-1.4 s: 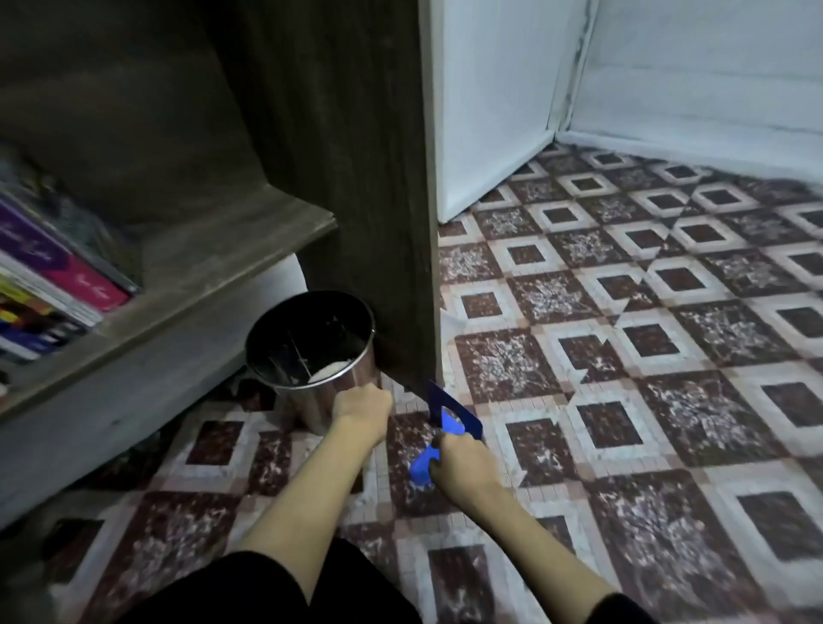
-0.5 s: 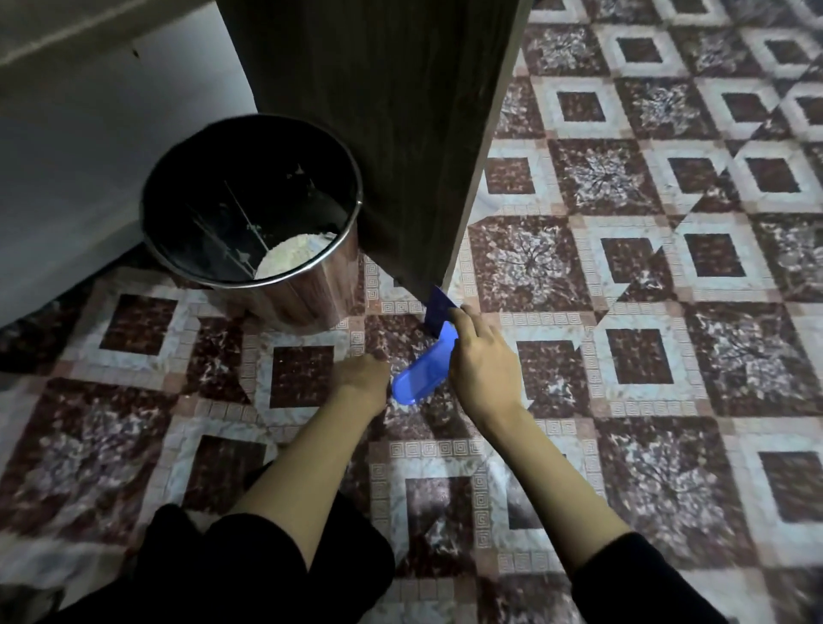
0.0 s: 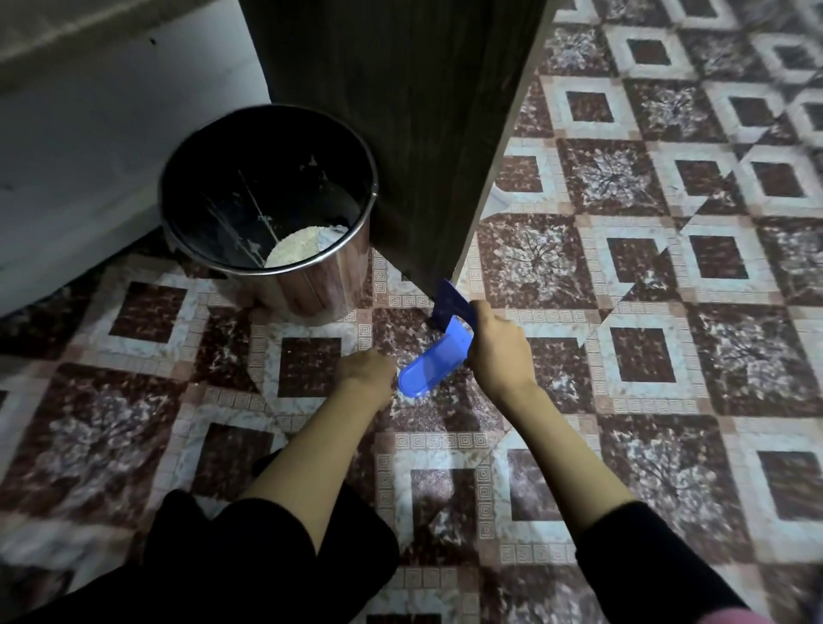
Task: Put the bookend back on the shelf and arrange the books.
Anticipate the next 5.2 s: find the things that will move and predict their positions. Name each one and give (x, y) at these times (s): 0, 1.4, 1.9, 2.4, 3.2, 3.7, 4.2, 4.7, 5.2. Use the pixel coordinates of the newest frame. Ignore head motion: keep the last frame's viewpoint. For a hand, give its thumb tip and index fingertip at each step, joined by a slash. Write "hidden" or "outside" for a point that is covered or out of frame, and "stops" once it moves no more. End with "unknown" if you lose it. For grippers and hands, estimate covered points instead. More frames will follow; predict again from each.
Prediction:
blue metal bookend: (449, 329) outside outside outside outside outside outside outside outside
left hand: (378, 384)/(380, 367) outside outside outside unknown

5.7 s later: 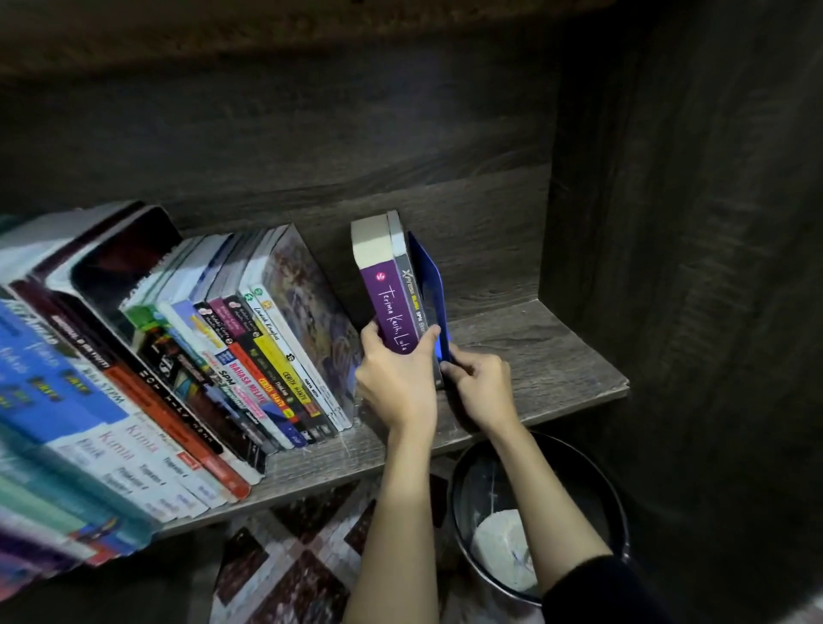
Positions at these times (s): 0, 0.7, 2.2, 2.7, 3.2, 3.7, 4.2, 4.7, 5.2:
blue metal bookend: (433, 299) (446, 307) (448, 314) (447, 315) (441, 317) (393, 320) (392, 348) (391, 343) (389, 341)
purple novel and grey book pair: (400, 299) (420, 302) (421, 299) (420, 299) (413, 299) (367, 313) (360, 319) stops
bunch of orange, yellow and white paperbacks: (275, 345) (275, 345) (261, 328) (288, 319) (295, 320) (283, 323) (283, 330) (296, 330) (290, 333)
left hand: (430, 321)/(376, 319) (442, 335)/(404, 315) (294, 321)/(204, 303) (336, 344)/(256, 348) (334, 343)/(303, 364) (326, 353)/(288, 360) (327, 351)/(267, 363) (338, 375)/(298, 354) (300, 380)/(276, 354)
right hand: (444, 365)/(444, 344) (422, 367)/(434, 342) (408, 364)/(438, 343) (410, 362)/(453, 332) (404, 365)/(447, 332) (352, 385)/(396, 346) (380, 389)/(385, 355) (379, 383)/(389, 350) (374, 383)/(391, 358)

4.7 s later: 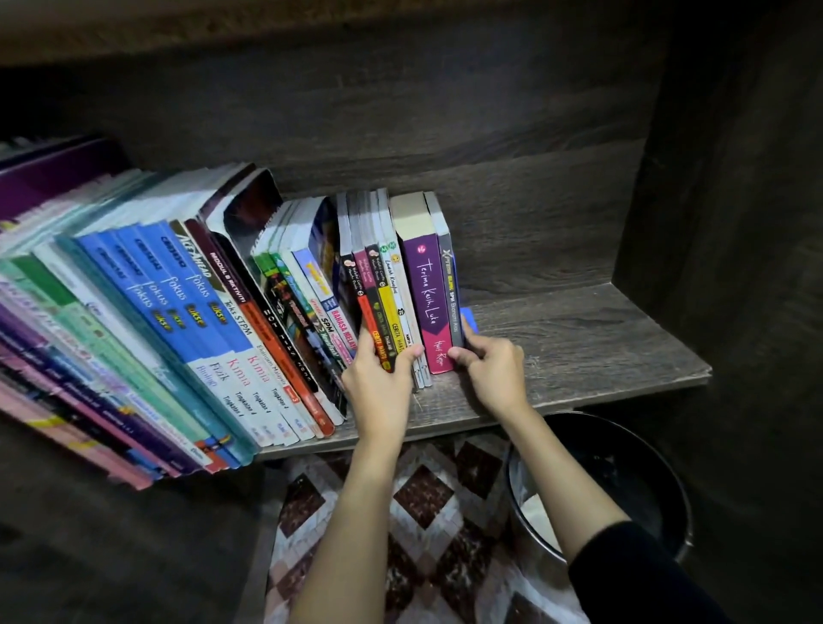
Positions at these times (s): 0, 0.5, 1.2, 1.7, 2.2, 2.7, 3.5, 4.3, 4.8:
blue metal bookend: (464, 313) (462, 310) (475, 349) (477, 351) (464, 332) (469, 330) (450, 326) (451, 321) (451, 319)
bunch of orange, yellow and white paperbacks: (382, 291) (381, 291) (387, 288) (384, 288) (389, 300) (390, 299) (372, 304) stops
bunch of small green and pale blue books: (309, 296) (309, 296) (303, 286) (300, 282) (336, 292) (338, 289) (316, 283) (310, 289) (311, 289)
left hand: (418, 335)/(380, 314) (387, 335)/(365, 310) (356, 332)/(361, 317) (324, 326)/(267, 287) (363, 311)/(304, 269) (364, 321)/(302, 269) (342, 323)/(273, 278) (362, 374)/(345, 313) (359, 382)/(350, 314)
right hand: (451, 349)/(461, 319) (447, 348)/(462, 327) (376, 364)/(471, 298) (379, 363)/(467, 299) (438, 343)/(464, 291) (463, 356)/(457, 305) (444, 356)/(436, 303) (430, 360)/(444, 331) (400, 371)/(444, 330)

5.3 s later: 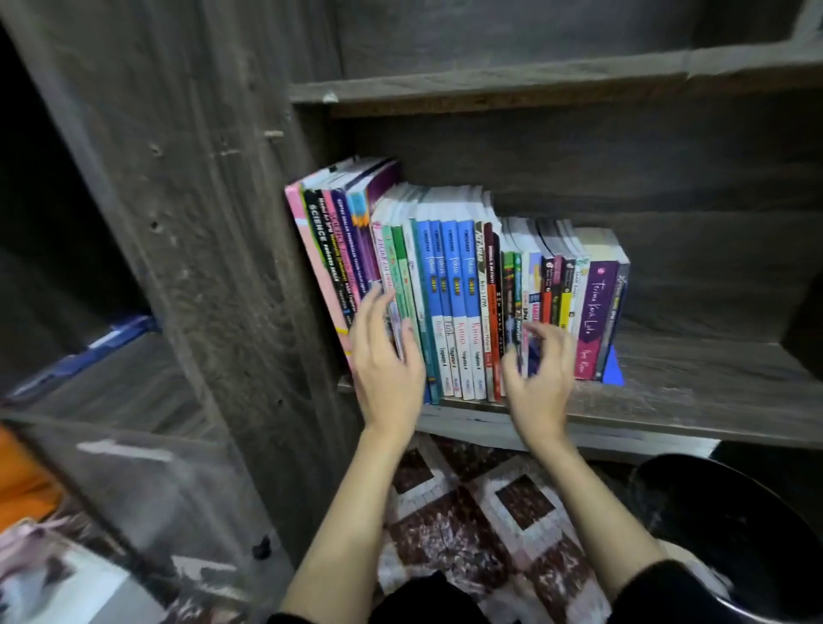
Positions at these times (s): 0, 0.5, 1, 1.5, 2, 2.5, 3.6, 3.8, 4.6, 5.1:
left hand: (400, 316)/(389, 290) (361, 283)/(320, 268) (385, 291)/(320, 257) (388, 297)/(307, 249) (393, 284)/(312, 246) (388, 286)/(318, 244) (403, 378)/(329, 327) (399, 377)/(332, 328) (403, 377)/(331, 328) (410, 371)/(343, 321)
right hand: (512, 347)/(525, 325) (382, 384)/(399, 351) (388, 369)/(399, 349) (409, 358)/(410, 356) (385, 414)/(406, 365) (359, 395)/(399, 356) (414, 404)/(447, 376) (423, 401)/(447, 379) (416, 395)/(422, 392) (444, 399)/(449, 378)

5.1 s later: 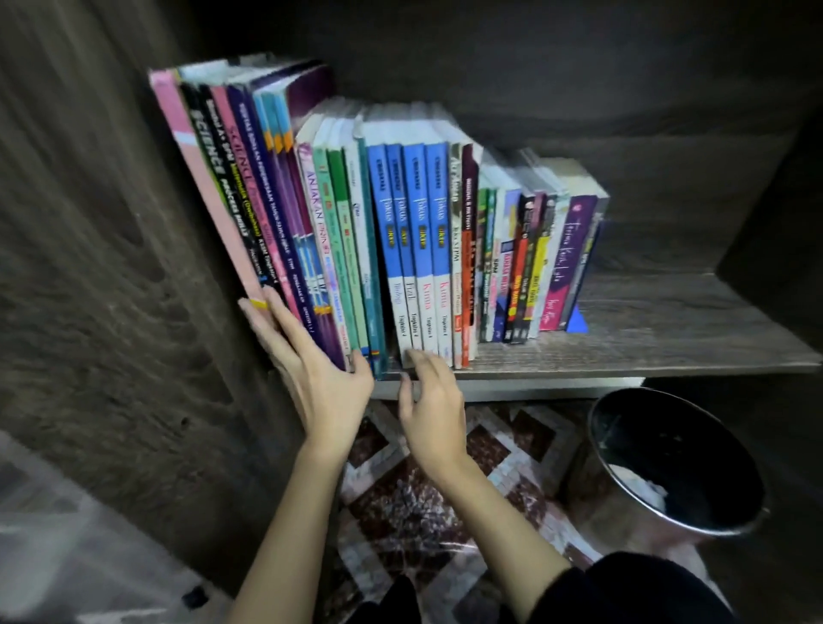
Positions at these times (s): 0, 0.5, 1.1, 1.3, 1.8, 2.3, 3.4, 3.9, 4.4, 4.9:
bunch of orange, yellow and white paperbacks: (530, 256) (530, 256) (530, 256) (530, 256) (530, 256) (530, 256) (530, 256) (530, 256) (523, 250) (508, 251)
bunch of tall pink and purple workbooks: (253, 219) (251, 219) (252, 211) (247, 210) (254, 209) (238, 206) (251, 207) (291, 220) stops
bunch of blue and orange textbooks: (422, 244) (427, 248) (427, 247) (429, 245) (427, 245) (418, 242) (410, 241) (439, 245) (432, 241) (432, 235)
left hand: (361, 348)/(264, 295) (376, 218)/(334, 153) (373, 193)/(365, 136) (372, 194)/(368, 138) (372, 193)/(371, 139) (364, 182)/(362, 128) (403, 238)/(355, 138) (484, 225)/(481, 157) (460, 224)/(449, 196) (462, 215)/(470, 166)
right hand: (405, 374)/(407, 349) (415, 394)/(447, 344) (417, 377)/(426, 364) (424, 369)/(425, 363) (440, 351)/(478, 326) (404, 349)/(453, 326) (419, 356)/(441, 341) (522, 336)/(553, 313) (510, 329)/(536, 308) (503, 325)/(513, 316)

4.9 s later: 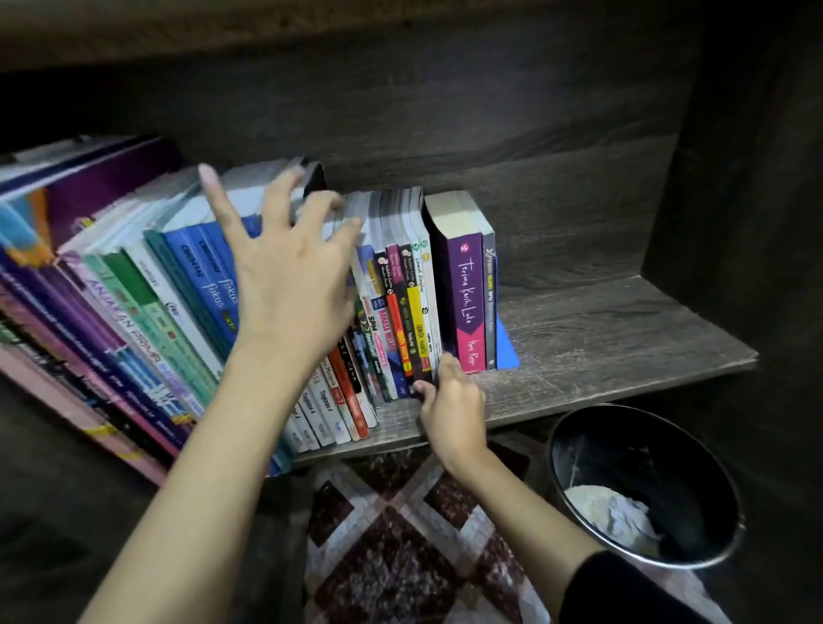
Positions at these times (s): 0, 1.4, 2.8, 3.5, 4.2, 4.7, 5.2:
blue metal bookend: (504, 342) (504, 342) (491, 316) (493, 322) (498, 330) (495, 322) (494, 320)
bunch of orange, yellow and white paperbacks: (409, 301) (418, 302) (426, 315) (425, 326) stops
bunch of small green and pale blue books: (368, 313) (381, 311) (386, 312) (383, 322) (383, 329) (387, 322) (384, 322)
left hand: (336, 279)/(332, 225) (395, 270)/(396, 200) (466, 265)/(451, 214) (439, 316)/(424, 194) (428, 311)/(426, 203) (472, 272)/(432, 201) (448, 261)/(431, 215)
right hand: (426, 377)/(438, 363) (440, 379)/(448, 356) (486, 359)/(485, 308) (466, 359)/(484, 344) (439, 371)/(499, 336) (485, 361)/(490, 340) (491, 353)/(488, 346)

